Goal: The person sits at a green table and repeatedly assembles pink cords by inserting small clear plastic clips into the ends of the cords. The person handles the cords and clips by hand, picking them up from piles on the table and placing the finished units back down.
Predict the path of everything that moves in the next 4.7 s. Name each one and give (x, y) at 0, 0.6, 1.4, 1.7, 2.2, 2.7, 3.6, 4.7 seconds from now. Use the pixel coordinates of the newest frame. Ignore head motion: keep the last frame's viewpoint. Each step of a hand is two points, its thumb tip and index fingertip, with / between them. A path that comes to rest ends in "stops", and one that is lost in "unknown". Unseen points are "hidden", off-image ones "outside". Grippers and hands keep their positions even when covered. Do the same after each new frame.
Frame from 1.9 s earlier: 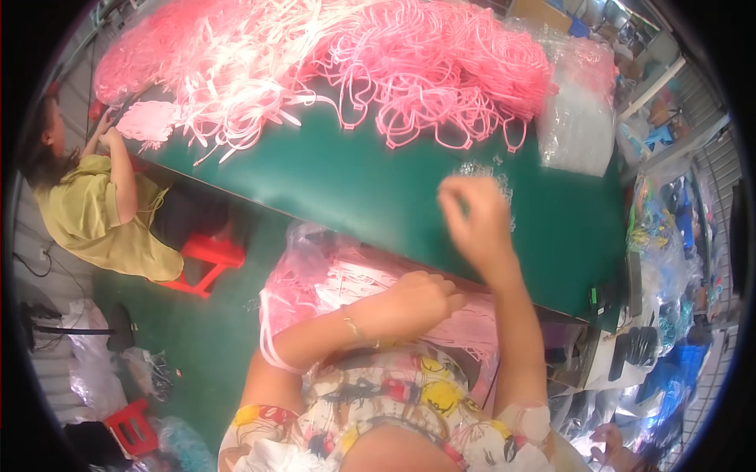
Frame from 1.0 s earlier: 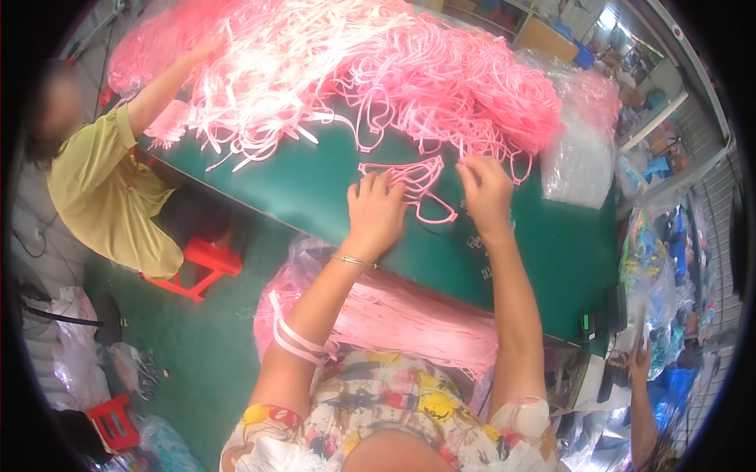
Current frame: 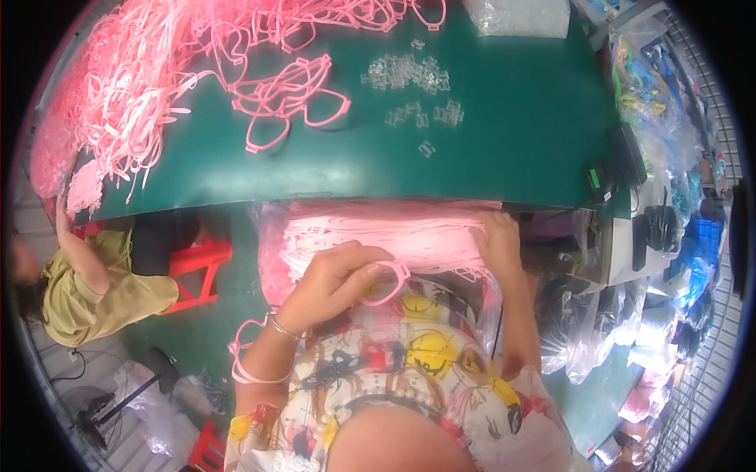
pink goggle frame: (385, 282) (421, 282) (374, 282) (369, 285) (372, 286) (376, 276) (328, 294) (328, 307)
pale pink strap: hidden (459, 236) (387, 257) (375, 245) (378, 243) (381, 253) (354, 265) (359, 271)
left hand: (376, 271)/(386, 261) (415, 279)/(419, 269) (364, 270)/(378, 269) (360, 272)/(373, 274) (363, 274)/(375, 276) (367, 265)/(376, 263) (335, 276)/(340, 283) (334, 289)/(336, 297)
right hand: (472, 230)/(476, 219) (476, 239)/(475, 228) (403, 261)/(398, 265) (393, 262)/(390, 269) (391, 259)/(391, 268) (386, 263)/(388, 255) (373, 251)/(370, 252) (383, 250)/(369, 246)

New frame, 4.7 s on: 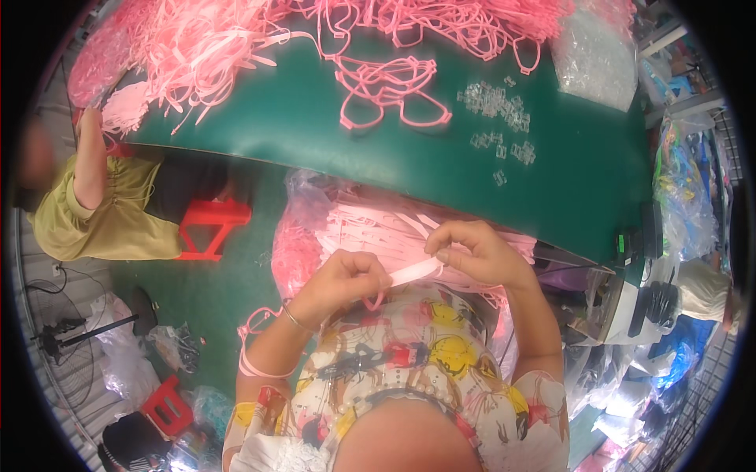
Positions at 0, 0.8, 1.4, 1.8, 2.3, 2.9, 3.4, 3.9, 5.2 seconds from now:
pale pink strap: (413, 271) (433, 278) (417, 265) (417, 266) (419, 277) (420, 279) (415, 264) (417, 255) (411, 254)
clear plastic clip: hidden (485, 136) (415, 261) (415, 267) (415, 275) (416, 271) (413, 268) (417, 256) (412, 263)
left hand: (384, 282)/(384, 290) (413, 289)/(414, 297) (405, 282)/(407, 288) (403, 280)/(405, 286) (402, 284)/(404, 290) (408, 281)/(415, 275) (406, 275)/(411, 263) (408, 263)/(412, 251) (404, 271)/(400, 262)
right hand: (440, 257)/(429, 250) (477, 146)/(480, 135) (421, 256)/(418, 246) (426, 269)/(415, 258) (426, 272)/(420, 268) (423, 275)/(420, 257) (423, 273)/(421, 272) (426, 255)/(425, 250) (420, 260)/(422, 274)

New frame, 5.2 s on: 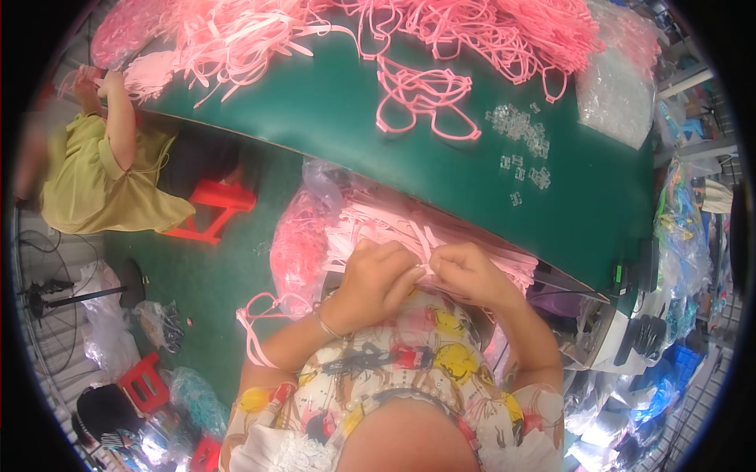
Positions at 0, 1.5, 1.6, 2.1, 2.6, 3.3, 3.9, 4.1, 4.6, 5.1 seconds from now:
pink goggle frame: hidden (462, 213) (451, 234) (560, 199) (471, 217) (481, 240) (482, 264) (482, 268) (479, 262) (490, 275)
pale pink strap: (425, 260) (452, 256) (449, 265) (422, 241) (404, 282) (459, 265) (472, 259) (463, 252) (463, 257) (462, 265)
left hand: (418, 275)/(415, 266) (409, 245)/(425, 254) (398, 217)/(417, 218) (323, 194)/(338, 188) (367, 208)/(400, 201) (450, 242)/(459, 253) (463, 243)/(470, 252) (477, 256)/(475, 250) (461, 243)/(459, 237) (439, 257)/(436, 271)
right hand: (433, 267)/(433, 281) (510, 255)/(490, 249) (516, 278)/(496, 278) (587, 265)/(575, 249) (502, 288)/(490, 279) (467, 267)/(491, 219) (474, 279)/(488, 235) (472, 277)/(486, 233) (468, 271)/(478, 234) (476, 282)/(482, 254)

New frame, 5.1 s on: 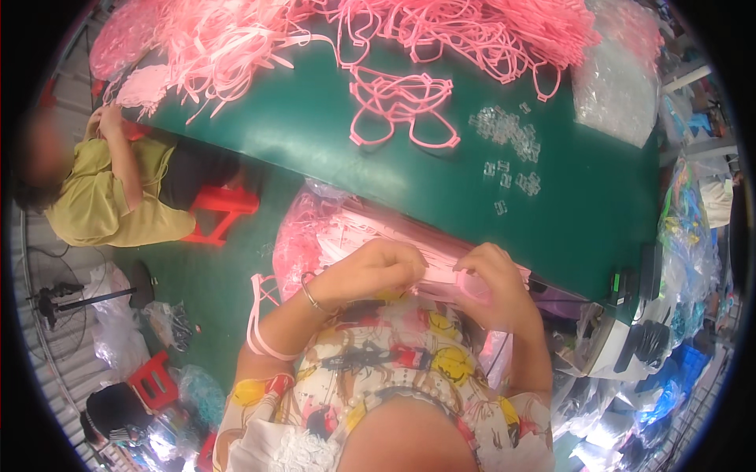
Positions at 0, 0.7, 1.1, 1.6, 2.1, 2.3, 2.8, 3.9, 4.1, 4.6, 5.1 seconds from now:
pale pink strap: (439, 277) (444, 287) (450, 289) (454, 288) (453, 289) (453, 291) (447, 306) (439, 312) (448, 292) (446, 296) (440, 308)
clear plastic clip: (501, 208) (501, 208) (501, 208) (501, 208) (498, 209) (489, 234) (465, 296) (455, 297) (453, 296) (447, 298) (442, 310)
left hand: (414, 270)/(412, 283) (421, 287)/(415, 295) (427, 270)/(426, 280) (442, 260)/(440, 261) (492, 215)/(501, 203) (482, 232)/(486, 224) (454, 294)/(461, 289) (439, 304)/(450, 297) (448, 296)/(450, 288) (443, 303)/(443, 302) (437, 312)/(436, 321)
right hand: (456, 294)/(461, 266) (459, 298)/(459, 292) (477, 295)/(476, 295) (479, 298)/(478, 300) (476, 301)/(475, 301) (477, 305)/(477, 304) (470, 307)/(472, 306) (462, 300)/(461, 301) (463, 297)/(462, 298) (452, 296)/(448, 296) (450, 303)/(453, 303)

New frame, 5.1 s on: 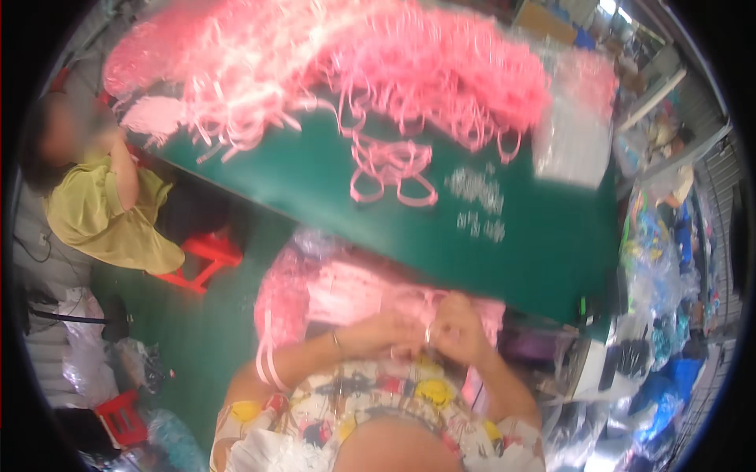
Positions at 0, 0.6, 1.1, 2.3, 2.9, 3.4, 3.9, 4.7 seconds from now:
pink goggle frame: hidden (448, 326) (449, 327) hidden hidden (335, 283) (266, 294) (273, 319)
pale pink strap: (425, 336) (430, 325) (415, 323) (414, 330) (412, 331) (339, 286) (276, 306) (295, 344)
clear plastic clip: (428, 336) (427, 323) (427, 317) hidden hidden hidden hidden hidden
left hand: (424, 338)/(423, 347) (421, 321)/(424, 329) (425, 322)/(425, 320) (414, 341)/(422, 332) (403, 329)/(402, 325) (323, 266)/(341, 255) (438, 322)/(460, 312) (437, 314)/(449, 301)
right hand: (434, 332)/(436, 332) (431, 328)/(435, 314) (428, 329)/(432, 315) (435, 333)/(429, 325) (414, 332)/(407, 323) (339, 330)/(336, 327) (289, 325)/(295, 319) (385, 160)/(384, 151)

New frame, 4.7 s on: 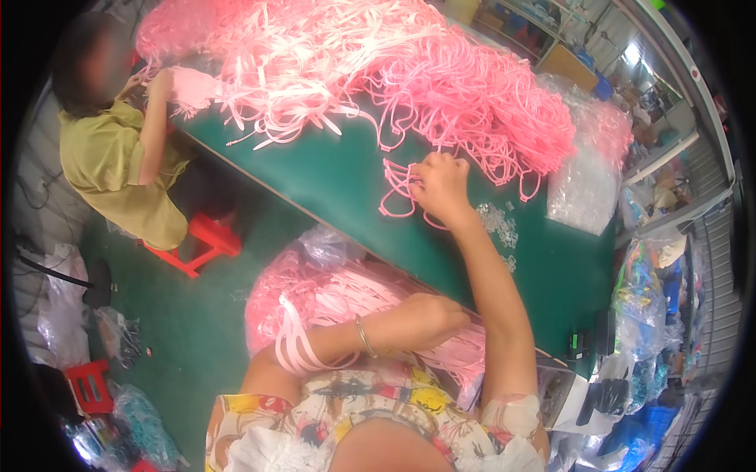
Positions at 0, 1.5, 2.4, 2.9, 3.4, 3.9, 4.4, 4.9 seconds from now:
pink goggle frame: (287, 319) (295, 336) (289, 309) (268, 321) (268, 319) (266, 320) (267, 319) (259, 326)
pale pink strap: (307, 347) (292, 378) (298, 364) (285, 367) (283, 364) (282, 367) (283, 367) (276, 367)
pink goggle frame: (419, 179) (416, 374) (433, 350) (414, 343) (408, 345) (413, 345) (410, 340) (386, 344)
pale pink strap: hidden hidden (460, 349) (427, 329) (421, 329) (422, 329) (429, 321) (415, 329)
left hand: (451, 334)/(463, 323) (411, 369)/(414, 367) (438, 353)/(441, 348) (411, 330)/(420, 333) (407, 333)/(413, 339) (412, 337)/(414, 336) (411, 331)/(412, 328) (398, 330)/(399, 337)
right hand: (418, 182)/(418, 173) (461, 343)/(468, 338) (476, 360)/(469, 354) (440, 335)/(437, 335) (434, 331)/(427, 339) (425, 334)/(425, 329) (436, 332)/(438, 328) (431, 330)/(426, 332)

